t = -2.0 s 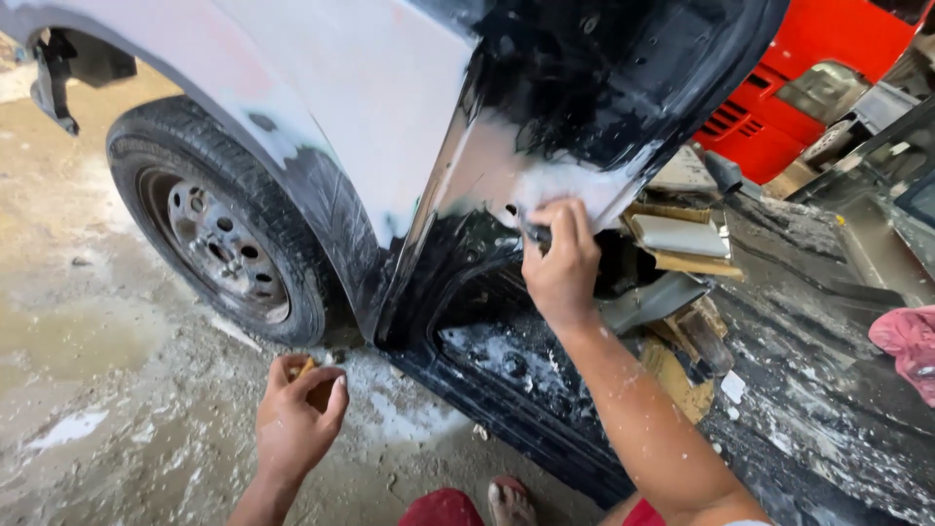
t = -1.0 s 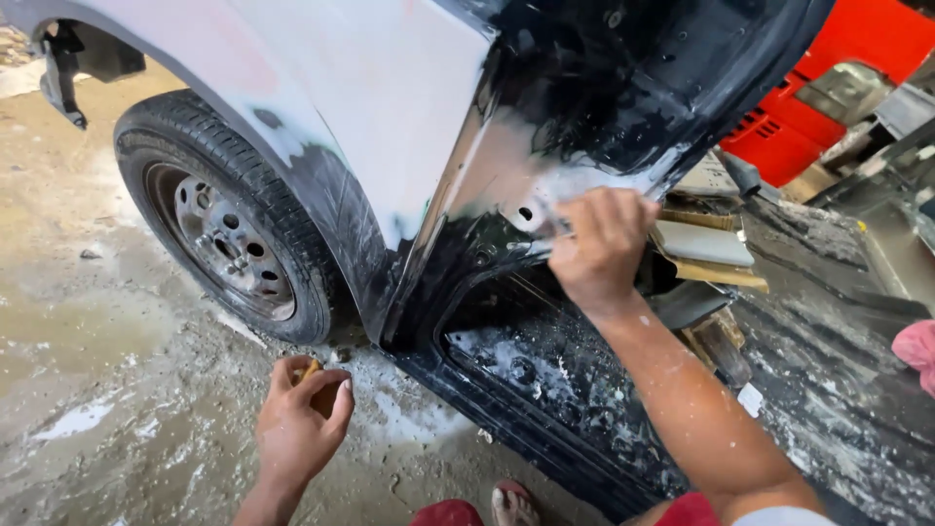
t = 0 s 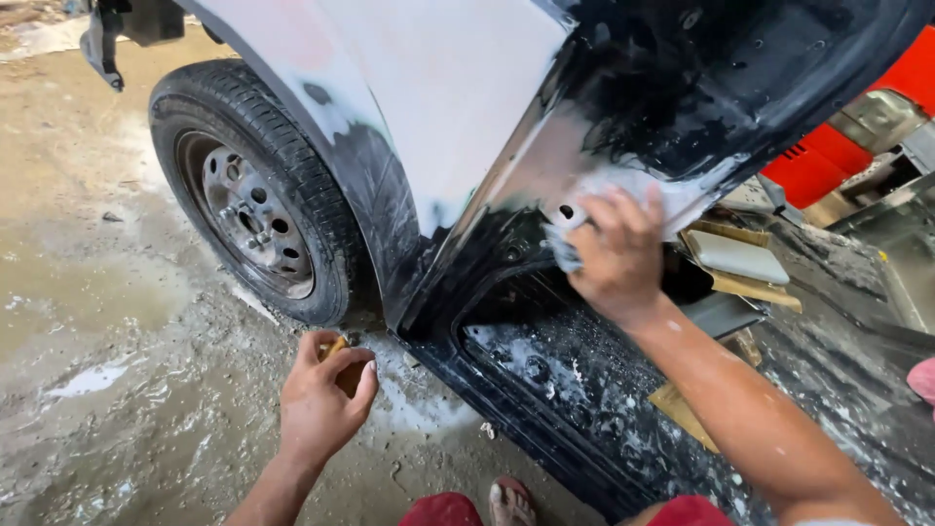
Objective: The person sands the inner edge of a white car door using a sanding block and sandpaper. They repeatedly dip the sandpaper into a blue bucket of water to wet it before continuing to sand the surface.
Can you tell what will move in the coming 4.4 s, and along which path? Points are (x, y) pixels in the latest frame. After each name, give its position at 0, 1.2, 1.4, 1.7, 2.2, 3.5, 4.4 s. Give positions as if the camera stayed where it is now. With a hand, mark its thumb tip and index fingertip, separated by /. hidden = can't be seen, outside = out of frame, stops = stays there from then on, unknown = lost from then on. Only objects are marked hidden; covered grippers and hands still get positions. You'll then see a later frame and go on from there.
folded dark gray sandpaper: (565, 248) (589, 186) (601, 200) (552, 264) (470, 343) (431, 291) (558, 225)
small yellow-brown sponge block: (337, 348) (328, 343) (329, 347) (333, 350) (458, 396) (608, 281) (591, 332)
left hand: (372, 366)/(370, 356) (365, 363)/(364, 352) (365, 363)/(364, 354) (365, 363)/(363, 357) (460, 356)/(458, 356) (413, 270)/(443, 260) (552, 229)/(564, 224)
right hand: (548, 226)/(572, 229) (573, 165)/(598, 180) (584, 167)/(608, 187) (548, 246)/(560, 246) (472, 349)/(462, 339) (607, 303)/(597, 276) (592, 354)/(582, 331)

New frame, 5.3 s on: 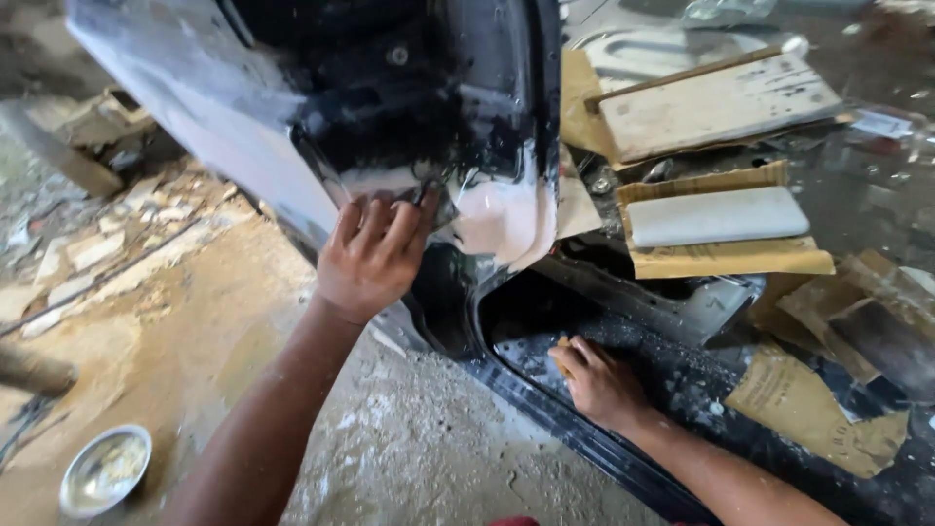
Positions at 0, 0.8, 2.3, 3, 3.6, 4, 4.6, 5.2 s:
folded dark gray sandpaper: (424, 202) (418, 205) (410, 213) (406, 208) (413, 197) (412, 205) (408, 205) (416, 207)
left hand: (421, 220)/(432, 193) (410, 213)/(424, 208) (401, 221)/(399, 226) (403, 211)/(397, 221) (400, 205)/(405, 206) (403, 204)/(405, 205) (388, 200)/(394, 193) (403, 224)/(413, 205)

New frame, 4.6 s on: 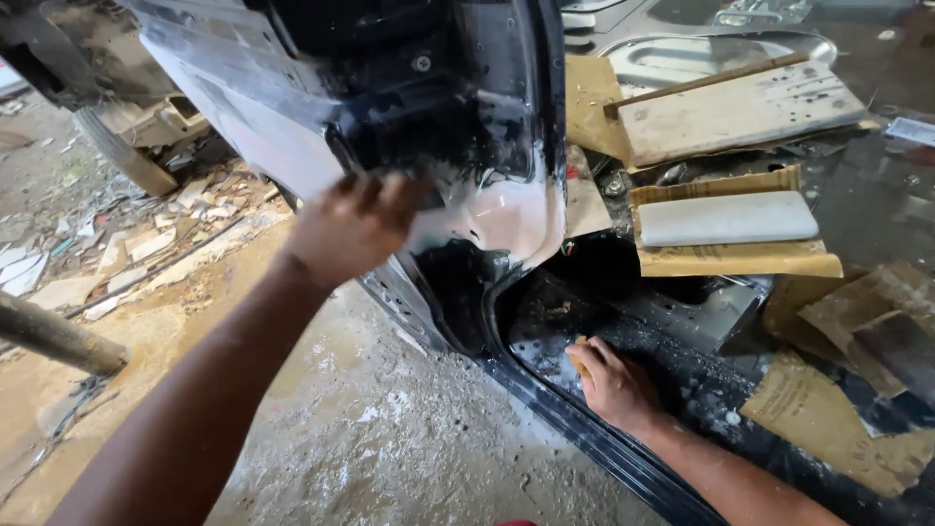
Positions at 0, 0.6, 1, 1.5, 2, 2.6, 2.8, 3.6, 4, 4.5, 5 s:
folded dark gray sandpaper: (425, 193) (434, 195) (444, 206) (427, 197) (455, 197) (435, 201) (440, 191) (436, 210) (449, 189) (444, 188) (449, 205)
small yellow-brown sponge block: (579, 357) (577, 348) (574, 352) (575, 352) (568, 434) hidden hidden hidden hidden hidden hidden
left hand: (407, 188)/(413, 182) (420, 211)/(430, 194) (430, 216)/(441, 195) (415, 209)/(432, 192) (437, 209)/(448, 183) (414, 208)/(427, 193) (433, 214)/(440, 200) (421, 215)/(434, 192) (428, 206)/(443, 174) (430, 205)/(439, 172) (441, 219)/(451, 191)
right hand: (589, 372)/(568, 350) (586, 368)/(566, 347) (584, 371)/(564, 350) (565, 374)/(560, 355) (576, 450)/(540, 444) (546, 398)/(536, 413) (479, 254)/(481, 272) (595, 381)/(587, 371) stops

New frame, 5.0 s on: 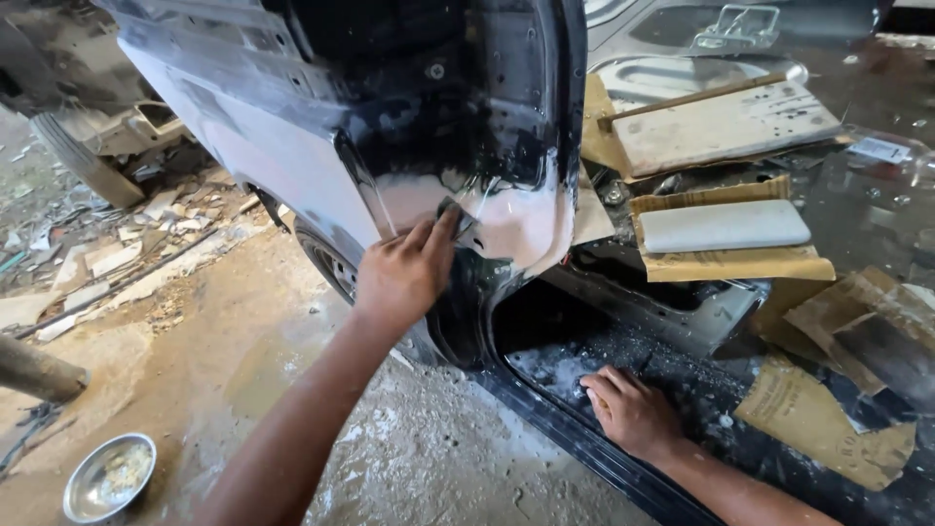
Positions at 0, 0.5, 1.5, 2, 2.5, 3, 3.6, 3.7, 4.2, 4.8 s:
folded dark gray sandpaper: (456, 219) (461, 210) (466, 212) (463, 204) (503, 194) (460, 184) (498, 177) (501, 185) (509, 191) (514, 187)
left hand: (448, 234)/(459, 205) (463, 223)/(469, 202) (468, 223)/(469, 201) (464, 223)/(469, 199) (501, 221)/(495, 182) (466, 203)/(464, 174) (508, 213)/(484, 170) (507, 220)/(486, 172) (523, 215)/(491, 172) (532, 207)/(499, 176)

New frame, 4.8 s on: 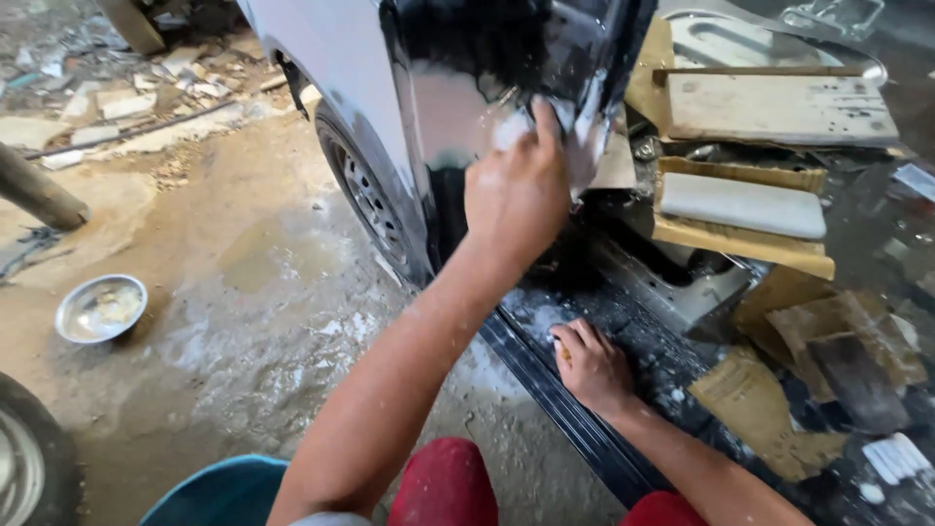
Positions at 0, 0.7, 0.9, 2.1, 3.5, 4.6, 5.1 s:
folded dark gray sandpaper: (549, 115) (548, 119) (533, 104) (543, 120) (470, 165) (482, 178) (498, 171)
left hand: (562, 141)/(538, 99) (544, 159)/(534, 97) (531, 147)/(521, 89) (528, 153)/(527, 92) (459, 189)/(463, 136) (470, 192)/(480, 157) (495, 195)/(493, 154)

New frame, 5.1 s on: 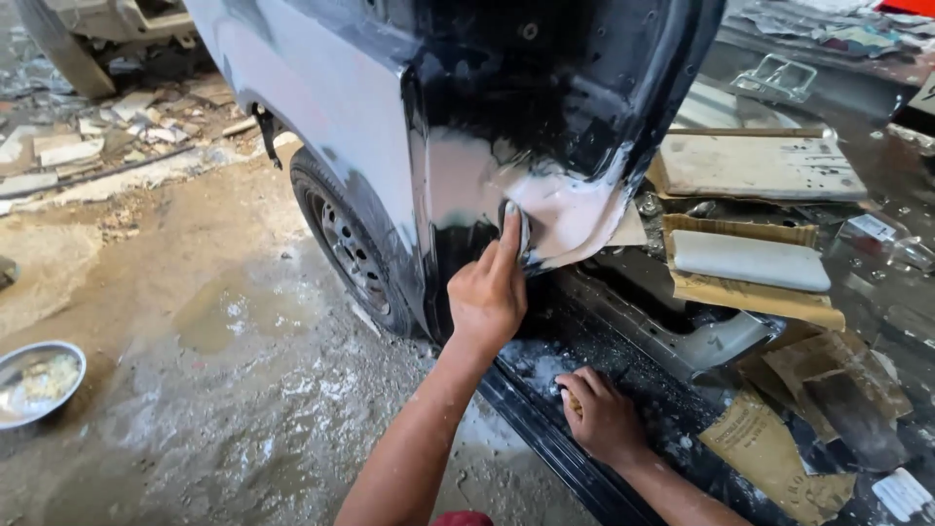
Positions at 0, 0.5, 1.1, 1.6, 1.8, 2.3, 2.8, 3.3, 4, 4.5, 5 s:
folded dark gray sandpaper: (516, 229) (521, 244) (514, 223) (505, 190) (505, 188) (512, 196) (529, 199) (561, 191) (491, 257) (517, 232) (501, 241)
left hand: (511, 252)/(513, 213) (515, 266)/(517, 227) (512, 245)/(514, 205) (499, 230)/(505, 183) (496, 229)/(509, 183) (502, 234)/(516, 182) (512, 236)/(528, 180) (530, 229)/(555, 170) (486, 288)/(485, 249) (506, 260)/(505, 222) (498, 267)/(492, 229)

